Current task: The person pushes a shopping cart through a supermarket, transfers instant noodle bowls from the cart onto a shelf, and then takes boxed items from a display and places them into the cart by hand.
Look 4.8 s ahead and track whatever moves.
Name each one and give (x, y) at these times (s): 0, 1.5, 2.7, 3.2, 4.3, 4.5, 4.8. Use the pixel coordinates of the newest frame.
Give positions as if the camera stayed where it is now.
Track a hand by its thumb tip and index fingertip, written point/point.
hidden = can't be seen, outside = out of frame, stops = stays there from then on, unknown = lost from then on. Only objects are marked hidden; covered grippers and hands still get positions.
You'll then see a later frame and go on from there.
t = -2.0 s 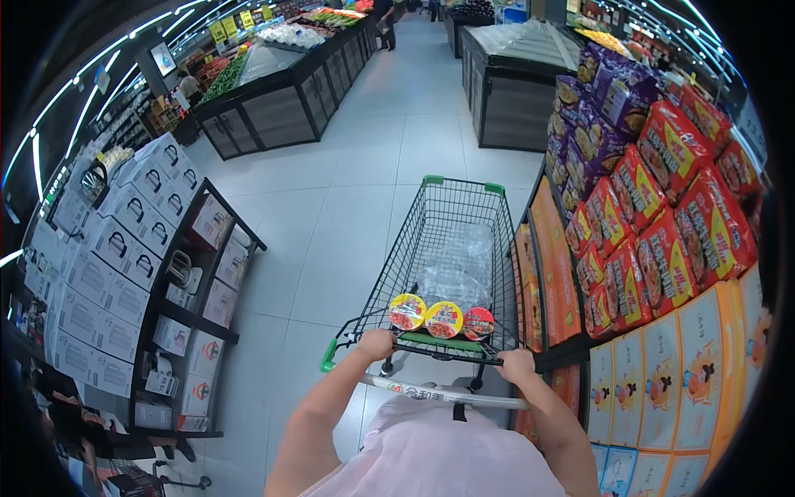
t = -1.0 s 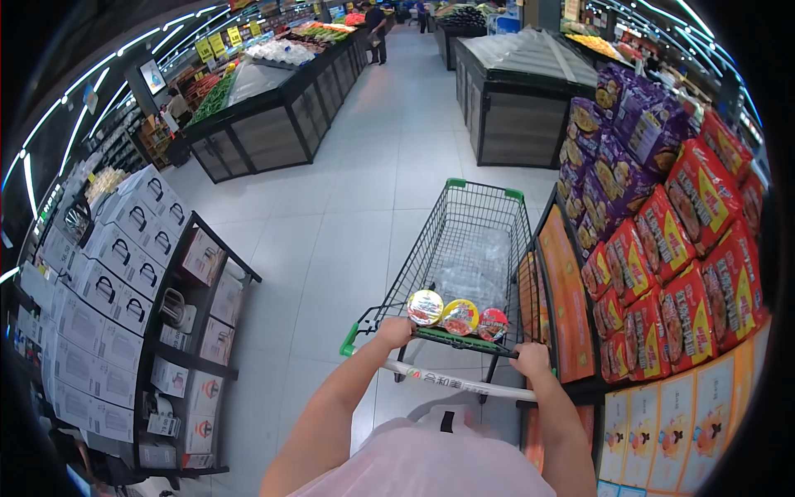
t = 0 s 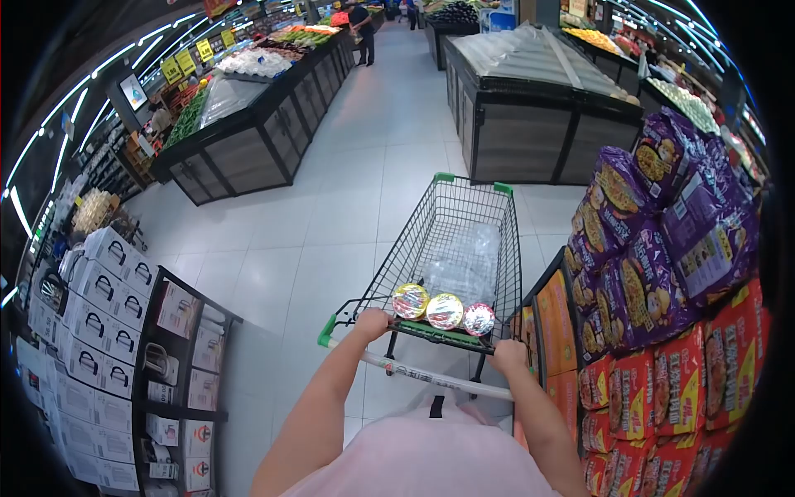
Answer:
wire shopping cart with green trim: (452, 268) (512, 163) (575, 155) (589, 153) (623, 164) (626, 164) (632, 165)
red instant noodle bowl: (478, 319) (517, 194) (570, 176) (584, 170) (620, 179) (624, 179) (630, 178)
yellow instant noodle bowl: (445, 312) (498, 181) (558, 162) (574, 159) (613, 167) (617, 168) (622, 167)
yellow instant noodle bowl: (410, 301) (482, 166) (548, 148) (565, 146) (605, 155) (610, 156) (616, 156)
left hand: (390, 329)/(388, 327) (456, 175)/(455, 175) (526, 149)/(526, 149) (550, 145)/(550, 145) (590, 152)/(590, 152) (594, 153)/(594, 152) (603, 153)/(603, 152)
right hand: (490, 357)/(496, 354) (509, 216)/(513, 219) (559, 183)/(564, 187) (576, 181)/(581, 186) (616, 182)/(618, 186) (619, 182)/(622, 186) (625, 183)/(627, 186)

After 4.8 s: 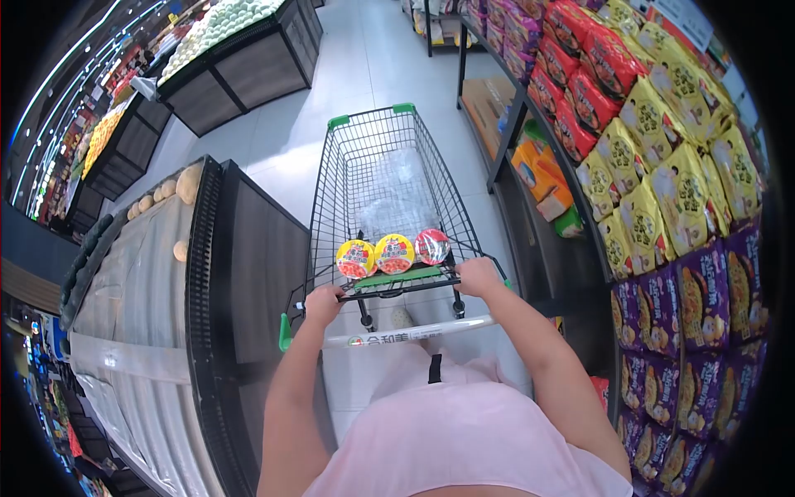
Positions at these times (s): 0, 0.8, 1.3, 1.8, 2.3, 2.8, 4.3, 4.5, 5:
wire shopping cart with green trim: (385, 207) (363, 131) (368, 93) (372, 70) (376, 50) (384, 36) (425, 18) (429, 15) (443, 14)
red instant noodle bowl: (432, 246) (397, 160) (396, 118) (395, 91) (393, 67) (394, 51) (426, 29) (429, 24) (437, 21)
yellow instant noodle bowl: (394, 253) (368, 166) (369, 121) (370, 92) (371, 67) (376, 50) (414, 25) (418, 21) (430, 18)
yellow instant noodle bowl: (356, 258) (335, 167) (340, 123) (345, 92) (350, 66) (358, 47) (403, 20) (409, 16) (423, 13)
left hand: (345, 300)/(341, 297) (328, 200)/(325, 200) (328, 152)/(327, 151) (328, 115)/(327, 115) (334, 84)/(334, 84) (343, 61)/(342, 61) (385, 25)/(384, 25) (392, 21)/(391, 21) (408, 17)/(407, 17)
right hand: (458, 286)/(462, 278) (424, 196)/(432, 189) (413, 145)/(421, 140) (401, 110)/(408, 108) (398, 83)/(403, 82) (395, 64)/(400, 64) (415, 36)/(419, 38) (418, 31)/(421, 32) (426, 25)/(428, 28)

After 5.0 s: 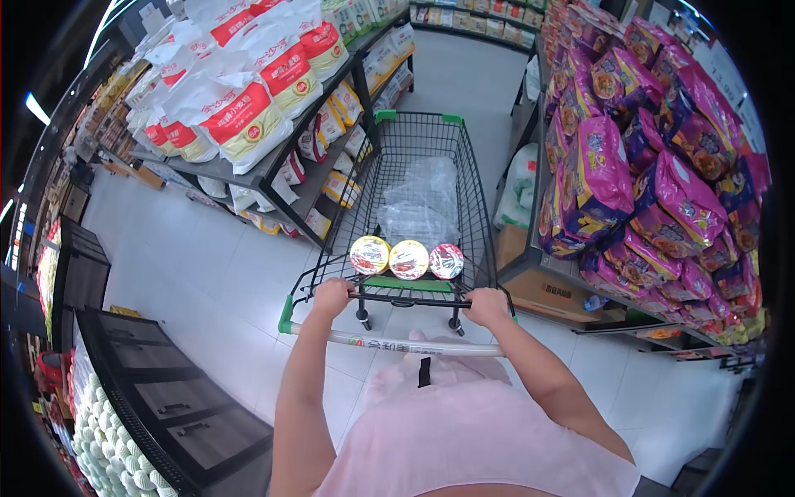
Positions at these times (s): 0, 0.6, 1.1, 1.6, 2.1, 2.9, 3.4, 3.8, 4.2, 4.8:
wire shopping cart with green trim: (410, 216) (419, 157) (435, 117) (446, 95) (449, 69) (456, 49) (468, 39) (474, 33) (476, 28) (484, 22)
red instant noodle bowl: (446, 261) (450, 199) (460, 155) (466, 128) (464, 94) (468, 67) (479, 56) (483, 49) (483, 42) (486, 33)
yellow instant noodle bowl: (409, 260) (415, 194) (428, 148) (439, 120) (442, 88) (450, 62) (462, 50) (466, 43) (468, 37) (475, 28)
yellow instant noodle bowl: (370, 255) (381, 187) (398, 139) (412, 110) (419, 80) (431, 56) (445, 43) (451, 36) (454, 30) (464, 22)
left hand: (354, 297)/(349, 295) (356, 222)/(356, 220) (369, 167)/(369, 165) (384, 131)/(385, 129) (400, 98)/(402, 95) (415, 67)/(416, 65) (427, 52)/(427, 50) (434, 43)/(433, 42) (438, 35)/(439, 35) (450, 25)/(450, 25)
right hand: (467, 312)/(470, 307) (462, 244)/(465, 241) (468, 186)/(468, 188) (471, 154)/(472, 153) (473, 116)/(475, 115) (475, 85)/(478, 86) (479, 66)/(482, 68) (482, 58)/(485, 59) (482, 50)/(485, 51) (483, 38)/(486, 40)

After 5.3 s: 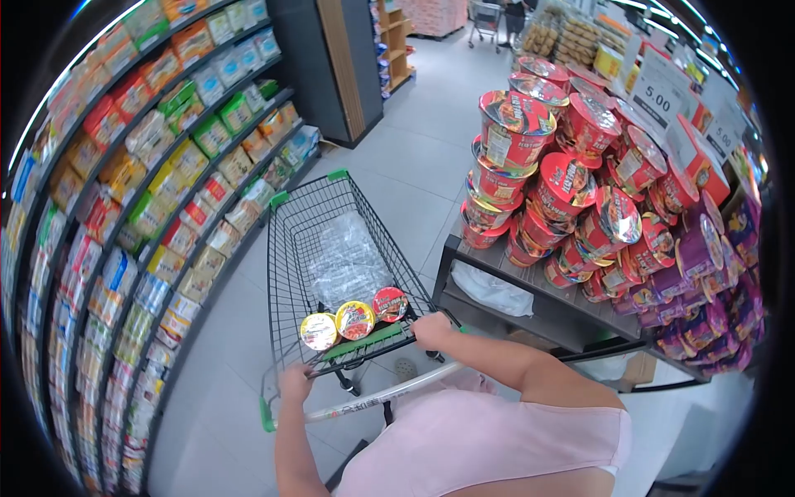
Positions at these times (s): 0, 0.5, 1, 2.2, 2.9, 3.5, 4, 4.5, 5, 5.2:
wire shopping cart with green trim: (338, 276) (332, 240) (336, 208) (382, 151) (411, 135) (420, 130) (420, 130) (424, 128) stops
red instant noodle bowl: (389, 304) (373, 266) (362, 232) (394, 159) (423, 141) (428, 126) (434, 166) (437, 174) (448, 148) (450, 116)
yellow instant noodle bowl: (354, 319) (337, 271) (327, 230) (369, 150) (402, 128) (409, 114) (426, 133) stops
yellow instant noodle bowl: (319, 331) (302, 273) (295, 225) (347, 137) (383, 115) (394, 99) (411, 115) stops
left hand: (315, 376)/(310, 374) (288, 317)/(284, 316) (279, 265)/(276, 264) (326, 163)/(324, 162) (365, 139)/(366, 135) (375, 125)/(379, 127) (379, 122)/(385, 123) (382, 121)/(391, 121) (386, 120)/(393, 121) (390, 118)/(395, 118)
right hand: (422, 342)/(420, 338) (389, 304)/(389, 300) (368, 267)/(372, 263) (391, 178)/(396, 176) (418, 158)/(422, 158) (424, 127)/(435, 133) (429, 165)/(441, 155) (431, 173)/(437, 158) (437, 147)/(452, 133) (440, 116)/(458, 105)

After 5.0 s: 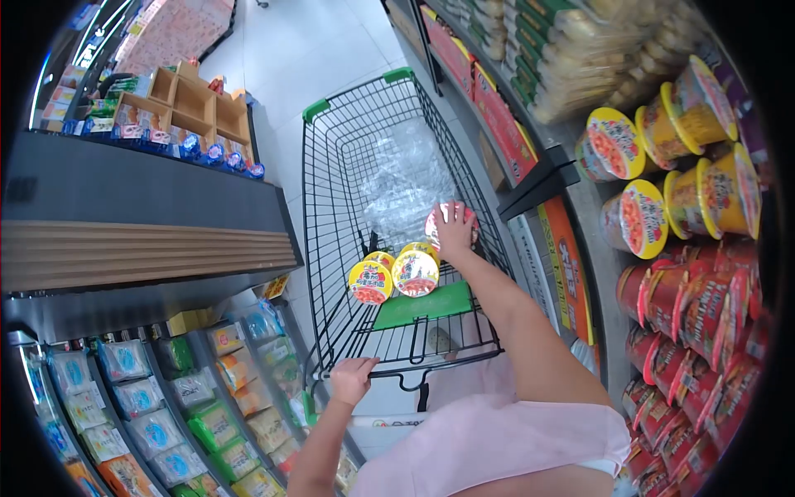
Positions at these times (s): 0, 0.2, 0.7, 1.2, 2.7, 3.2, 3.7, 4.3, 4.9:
wire shopping cart with green trim: (395, 236) (394, 230) (413, 212) (413, 212) (413, 212) (413, 212) (412, 187) (415, 170) (420, 160)
red instant noodle bowl: (451, 227) (433, 214) (465, 344) hidden hidden hidden hidden hidden hidden
yellow instant noodle bowl: (415, 273) (415, 273) (415, 273) (415, 273) (415, 273) (420, 248) (420, 228) (429, 178) (656, 120)
left hand: (367, 371)/(377, 363) (368, 363)/(375, 358) (455, 374)/(438, 319) unknown
right hand: (439, 249)/(439, 202) (424, 249)/(430, 181) (461, 412)/(476, 371) (583, 434)/(636, 417) (557, 375)/(588, 342) (501, 328)/(518, 284) (500, 321)/(497, 293) (489, 311)/(489, 283) (491, 303)/(488, 277)

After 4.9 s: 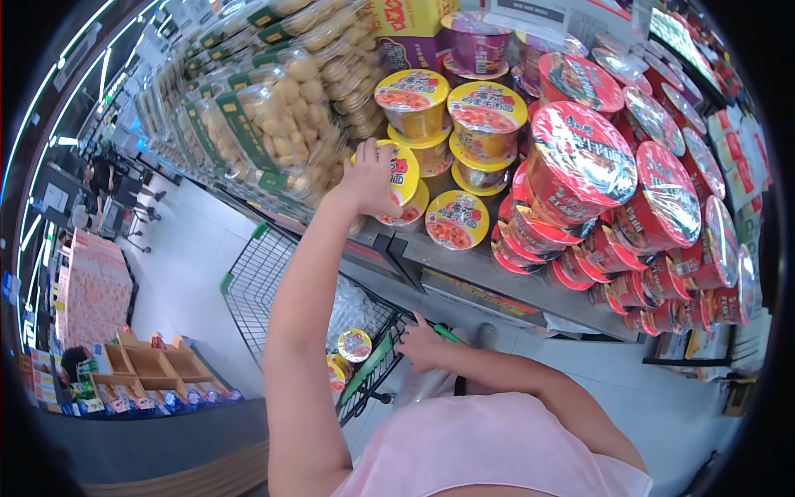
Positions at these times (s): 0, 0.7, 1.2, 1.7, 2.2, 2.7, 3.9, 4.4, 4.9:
wire shopping cart with green trim: (317, 317) (320, 315) (319, 324) (311, 333) (308, 329) (317, 322) (313, 313) (320, 324) (313, 330)
yellow instant noodle bowl: (334, 378) (334, 378) (334, 378) (324, 373) (326, 372) (327, 331) (466, 202) stops
left hand: (396, 212)/(388, 146) (402, 210)/(392, 142) (339, 338)/(326, 316) (342, 384)/(311, 364) (347, 379)/(311, 362) (335, 351)/(302, 315) (482, 231)/(471, 170) (347, 344)/(338, 338) (353, 363)/(334, 349)

